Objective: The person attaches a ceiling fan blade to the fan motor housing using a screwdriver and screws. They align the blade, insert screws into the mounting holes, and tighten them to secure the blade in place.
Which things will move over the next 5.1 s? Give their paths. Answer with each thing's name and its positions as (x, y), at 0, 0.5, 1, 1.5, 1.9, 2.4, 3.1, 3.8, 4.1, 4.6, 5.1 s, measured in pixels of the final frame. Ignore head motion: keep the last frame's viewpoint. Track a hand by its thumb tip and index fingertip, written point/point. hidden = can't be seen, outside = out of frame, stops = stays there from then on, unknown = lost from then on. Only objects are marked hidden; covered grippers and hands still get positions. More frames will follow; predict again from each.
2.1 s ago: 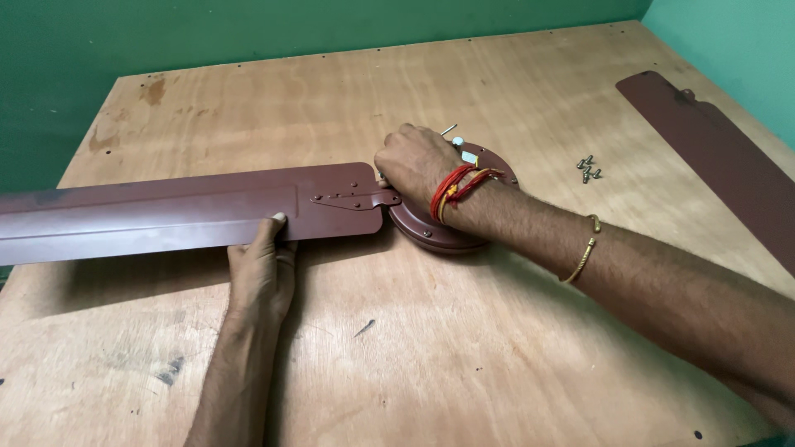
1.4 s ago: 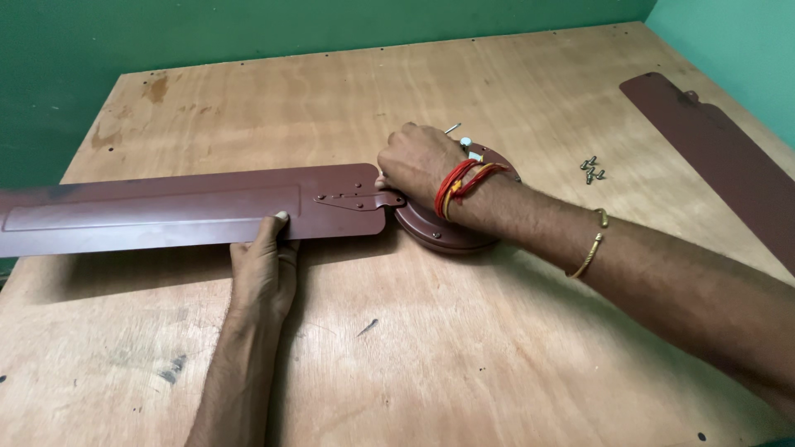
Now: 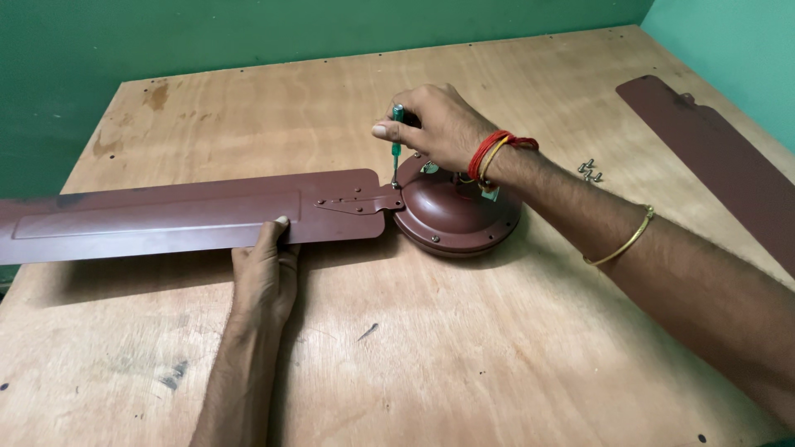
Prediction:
maroon fan blade: (189, 217) (187, 218) (187, 201) (184, 200) (196, 208) (217, 205) (235, 204) (238, 207) (241, 207) stops
small metal screw: (395, 185) (397, 188) (394, 183) (396, 177) (398, 169) (396, 175) (396, 171) (396, 179) stops
left hand: (282, 221)/(272, 219) (282, 226)/(270, 220) (278, 209)/(274, 208) (282, 205)/(290, 211) (276, 205)/(283, 202) (280, 207)/(280, 205) (283, 205)/(287, 208) (280, 211)/(283, 211) stops
right hand: (377, 128)/(400, 135) (381, 139)/(388, 121) (388, 129)/(369, 106) (389, 125)/(374, 100) (385, 120)/(369, 104) (392, 109)/(384, 101) (396, 115)/(374, 98) (386, 120)/(385, 98) (389, 123)/(387, 99) (385, 127)/(382, 99) (385, 128)/(378, 104)

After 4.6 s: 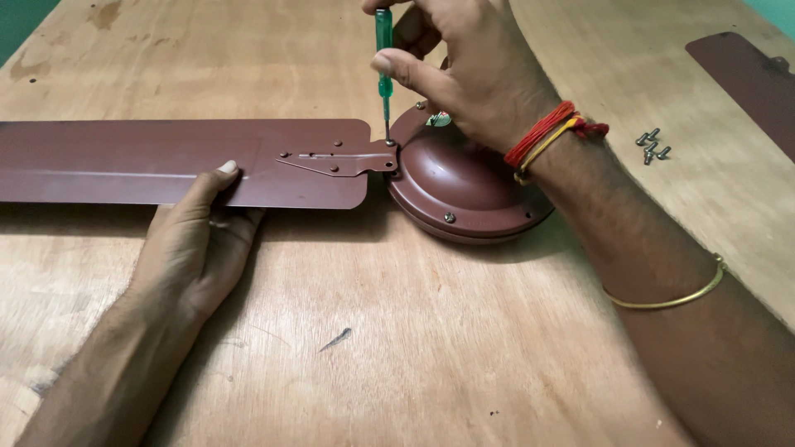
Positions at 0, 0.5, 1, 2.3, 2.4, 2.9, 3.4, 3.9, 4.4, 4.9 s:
right hand: (380, 56)/(377, 8) (379, 58)/(371, 17) (380, 63)/(369, 29) (377, 62)/(363, 27) (380, 52)/(354, 18) (376, 45)/(358, 16) (379, 41)/(362, 23) (386, 55)/(358, 19) (378, 63)/(361, 13) (372, 67)/(373, 32)

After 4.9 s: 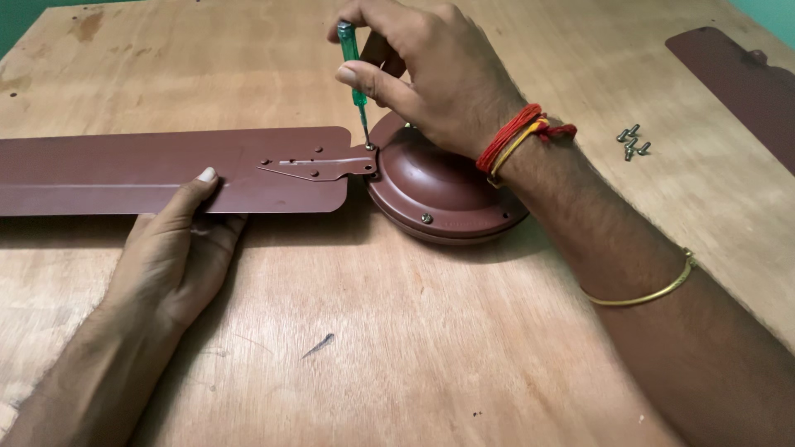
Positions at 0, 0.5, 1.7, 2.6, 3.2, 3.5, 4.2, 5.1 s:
right hand: (350, 72)/(349, 38) (349, 68)/(359, 42) (356, 73)/(339, 34) (349, 81)/(333, 35) (350, 83)/(353, 41) (355, 84)/(347, 31) (344, 84)/(362, 53) (340, 78)/(329, 32)

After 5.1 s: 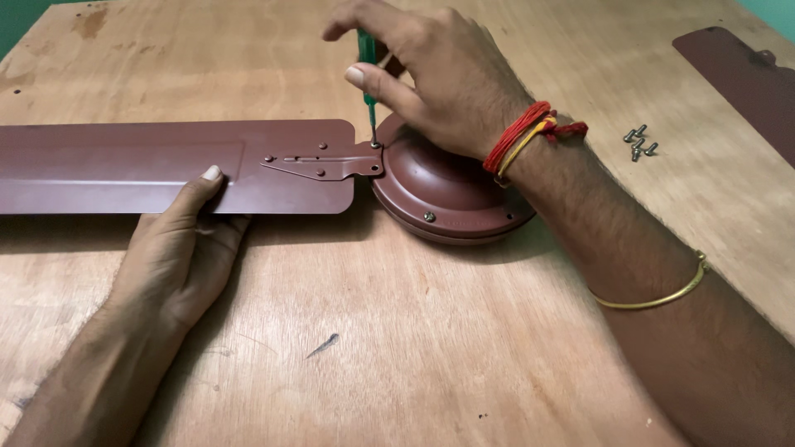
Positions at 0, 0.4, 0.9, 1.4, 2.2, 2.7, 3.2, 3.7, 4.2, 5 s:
maroon fan blade: (168, 168) (169, 169) (167, 167) (174, 170) (174, 166) (172, 167) (210, 173) (218, 171) (180, 166) (156, 166)
green screwdriver: (369, 82) (371, 84) (375, 80) (369, 84) (371, 82) (375, 81) (541, 105) (656, 122) (672, 43) (380, 135)
small metal screw: hidden hidden hidden hidden hidden hidden hidden (630, 135) (612, 46) hidden
left hand: (212, 175)/(226, 181) (212, 176)/(225, 178) (216, 176)/(225, 182) (211, 175)/(217, 172) (211, 174)/(221, 177) (212, 176)/(224, 178) (203, 179)/(208, 177) (206, 176)/(210, 175) (208, 175)/(218, 181) (209, 176)/(220, 177)
right hand: (345, 76)/(335, 29) (344, 78)/(382, 47) (382, 69)/(349, 30) (341, 85)/(377, 46) (354, 84)/(372, 57) (348, 85)/(374, 51) unknown

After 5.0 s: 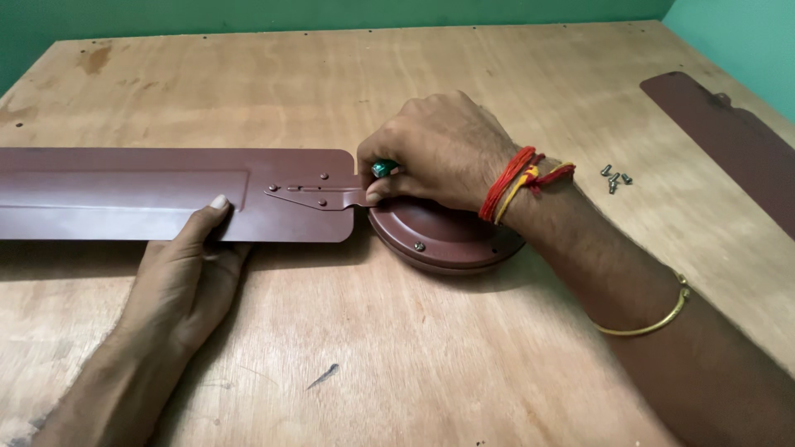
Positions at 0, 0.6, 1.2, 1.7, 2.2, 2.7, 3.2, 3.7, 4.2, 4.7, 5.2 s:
green screwdriver: (385, 168) (386, 180) (385, 178) (379, 177) (372, 183) (367, 187) (375, 178) (378, 190) (371, 183) (364, 193) (366, 202)
right hand: (371, 201)/(374, 184) (377, 207)/(365, 197) (379, 204)/(373, 190) (364, 211)/(386, 183) (369, 206)/(363, 194) (343, 211)/(381, 191) (359, 201)/(375, 185) (355, 201)/(382, 188) (366, 203)/(378, 188) (370, 194)/(383, 196) (344, 202)/(382, 181)

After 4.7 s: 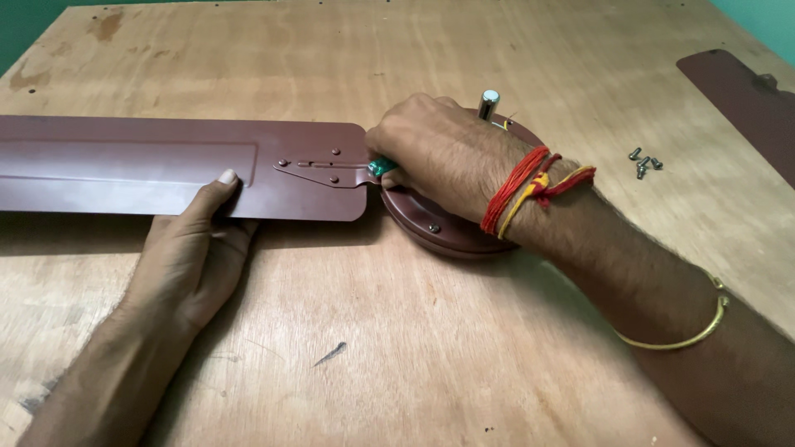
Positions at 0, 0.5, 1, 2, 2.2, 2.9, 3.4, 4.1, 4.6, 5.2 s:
maroon fan blade: (173, 168) (171, 166) (173, 165) (173, 165) (172, 163) (172, 161) (167, 165) (126, 159) (145, 159) (148, 157)
green screwdriver: (381, 166) (383, 177) (390, 163) (395, 157) (393, 158) (391, 164) (389, 166) (390, 161) (392, 161) (425, 80)
left hand: (229, 180)/(235, 182) (228, 179)/(236, 179) (227, 177)/(237, 177) (229, 178)/(239, 180) (228, 177)/(239, 182) (220, 181)/(222, 180) (228, 196)/(226, 201) (239, 192)/(234, 199) (236, 191)/(223, 199) (236, 191)/(227, 201)
right hand: (388, 168)/(401, 171) (360, 176)/(400, 155) (376, 175)/(396, 152) (387, 180)/(373, 166) (387, 176)/(385, 170) (391, 179)/(400, 164) (374, 177)/(392, 165) (382, 175)/(400, 168) (387, 173)/(394, 171) (387, 101)/(377, 82)

